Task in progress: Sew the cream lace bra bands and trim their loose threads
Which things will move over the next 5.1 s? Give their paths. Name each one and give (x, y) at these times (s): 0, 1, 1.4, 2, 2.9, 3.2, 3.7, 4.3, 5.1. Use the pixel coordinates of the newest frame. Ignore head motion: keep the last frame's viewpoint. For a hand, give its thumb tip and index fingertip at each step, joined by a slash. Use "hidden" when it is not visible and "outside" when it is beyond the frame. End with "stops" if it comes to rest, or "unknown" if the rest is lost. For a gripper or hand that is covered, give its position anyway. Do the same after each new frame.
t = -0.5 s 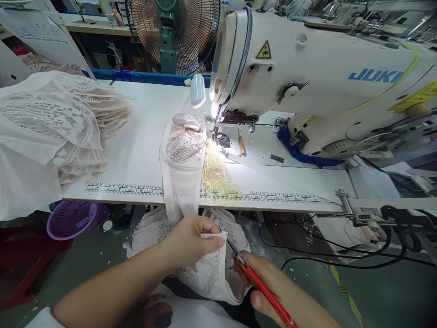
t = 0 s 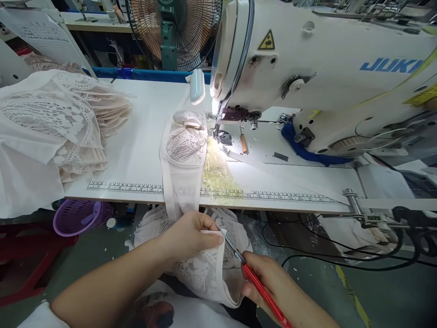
red and orange scissors: (250, 272) (247, 269) (250, 278) (255, 273) (240, 262) (234, 258) (237, 256) (259, 284) (258, 276)
cream lace bra: (210, 272) (209, 274) (204, 272) (204, 279) (206, 275) (203, 278) (204, 277) (210, 279) (213, 279)
left hand: (226, 241)/(214, 245) (218, 239)/(210, 244) (215, 238)/(209, 242) (214, 249)/(197, 261) (214, 244)/(210, 251) (217, 249)/(206, 241) (219, 251)/(205, 246) (220, 251)/(201, 251) (221, 252)/(211, 256)
right hand: (235, 284)/(255, 283) (230, 271)/(251, 277) (225, 279)/(232, 273) (235, 286)/(265, 279) unknown

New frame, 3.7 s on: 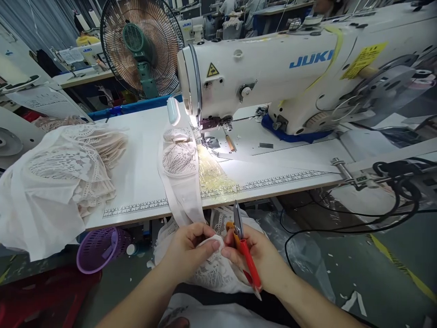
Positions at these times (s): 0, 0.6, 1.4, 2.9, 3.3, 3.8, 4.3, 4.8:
red and orange scissors: (242, 244) (272, 267) (269, 261) (250, 242) (250, 241) (252, 247) (266, 264) (268, 265)
cream lace bra: (217, 269) (222, 269) (226, 270) (225, 266) (223, 266) (224, 268) (228, 268) (232, 268)
left hand: (224, 242)/(214, 243) (225, 242)/(211, 248) (228, 244)/(221, 250) (224, 241)/(217, 238) (221, 240)/(216, 252) (228, 242)/(222, 251) (231, 243)/(222, 248) (234, 244)/(224, 248)
right hand: (221, 249)/(230, 246) (258, 289)/(281, 272) (257, 283)/(278, 268) (233, 255)/(240, 249) (228, 254)/(238, 247) (235, 265)/(245, 254) (256, 289)/(272, 269) (257, 290)/(280, 273)

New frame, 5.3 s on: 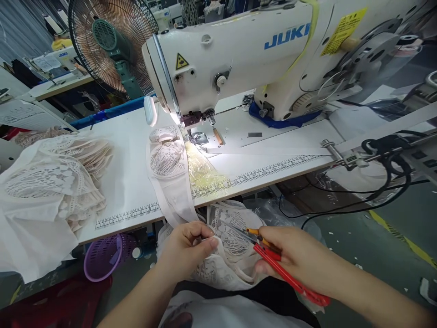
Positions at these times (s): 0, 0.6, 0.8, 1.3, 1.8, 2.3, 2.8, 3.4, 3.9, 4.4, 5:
red and orange scissors: (268, 251) (240, 246) (239, 246) (251, 253) (255, 254) (256, 256) (267, 251) (244, 265) (246, 252) (243, 251) (242, 253)
cream lace bra: (220, 269) (211, 266) (211, 267) (214, 266) (217, 266) (216, 267) (214, 266) (212, 272) (212, 274) stops
left hand: (220, 239)/(212, 248) (209, 241)/(210, 244) (213, 242)/(212, 245) (213, 241)/(212, 244) (217, 240)/(214, 244) (217, 242)/(213, 247) (214, 238)/(213, 243) (212, 247)/(209, 252) (211, 247)/(204, 251) (207, 248)/(201, 250) (212, 249)/(210, 252)
right hand: (250, 266)/(273, 257) (219, 251)/(228, 251) (217, 255)/(227, 252) (242, 275)/(257, 254) (244, 276)/(263, 260) (244, 272)/(269, 264) (246, 264)/(257, 258) (225, 261)/(231, 263) (220, 249)/(227, 249) (218, 246)/(221, 247) (218, 248)/(223, 251)

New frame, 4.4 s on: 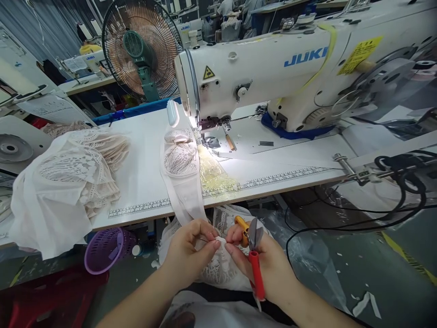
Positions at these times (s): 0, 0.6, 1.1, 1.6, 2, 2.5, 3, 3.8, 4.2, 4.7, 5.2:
red and orange scissors: (252, 249) (250, 251) (243, 258) (245, 267) (254, 269) (270, 246) (252, 222) (253, 225) (253, 223) (251, 223) (268, 239)
cream lace bra: (220, 268) (219, 269) (214, 264) (204, 257) (202, 254) (214, 261) (216, 250) stops
left hand: (218, 242)/(211, 243) (223, 244)/(220, 247) (215, 239)/(213, 242) (192, 233)/(190, 232) (175, 234)/(172, 233) (205, 235)/(208, 240) (218, 227)/(214, 224) (217, 227)/(218, 221) (220, 229)/(221, 231) (222, 227)/(223, 231) (218, 226)/(220, 232)
right hand: (227, 243)/(230, 243) (228, 245)/(232, 248) (223, 257)/(232, 255) (233, 267)/(234, 263) (239, 261)/(237, 263) (250, 247)/(254, 247) (225, 225)/(231, 226) (227, 227)/(232, 227) (227, 227)/(232, 228) (228, 229)/(232, 229) (254, 254)/(269, 242)

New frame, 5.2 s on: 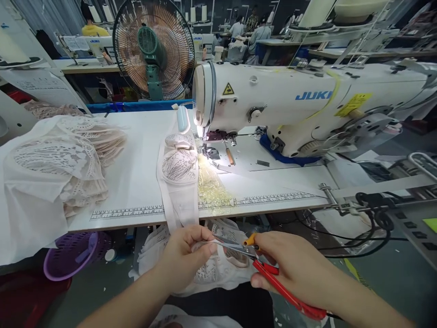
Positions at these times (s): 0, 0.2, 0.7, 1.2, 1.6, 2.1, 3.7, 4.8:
red and orange scissors: (263, 261) (265, 264) (267, 268) (266, 269) (274, 266) (243, 271) outside (257, 262)
cream lace bra: (215, 270) (215, 271) (215, 270) (215, 270) (217, 268) (199, 267) outside (228, 265)
left hand: (218, 245)/(219, 251) (218, 245)/(217, 250) (222, 245)/(218, 253) (221, 246)/(219, 253) (221, 245)/(218, 251) (192, 233)/(190, 236) unknown
right hand: (248, 276)/(264, 264) (251, 280)/(271, 269) (257, 283)/(280, 281) (258, 278)/(279, 284) (258, 269)/(275, 272) (236, 268)/(232, 264) outside/(275, 324) (245, 280)/(257, 262)

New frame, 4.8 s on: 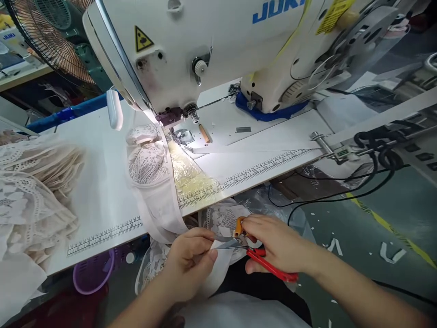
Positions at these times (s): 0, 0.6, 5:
red and orange scissors: (251, 248) (246, 246) (191, 231)
cream lace bra: (215, 272) (212, 264) (159, 291)
left hand: (216, 249)/(221, 266) (212, 240)/(219, 252) (126, 293)/(121, 316)
right hand: (240, 274)/(253, 246) (232, 267)/(247, 244) (203, 235)/(197, 237)

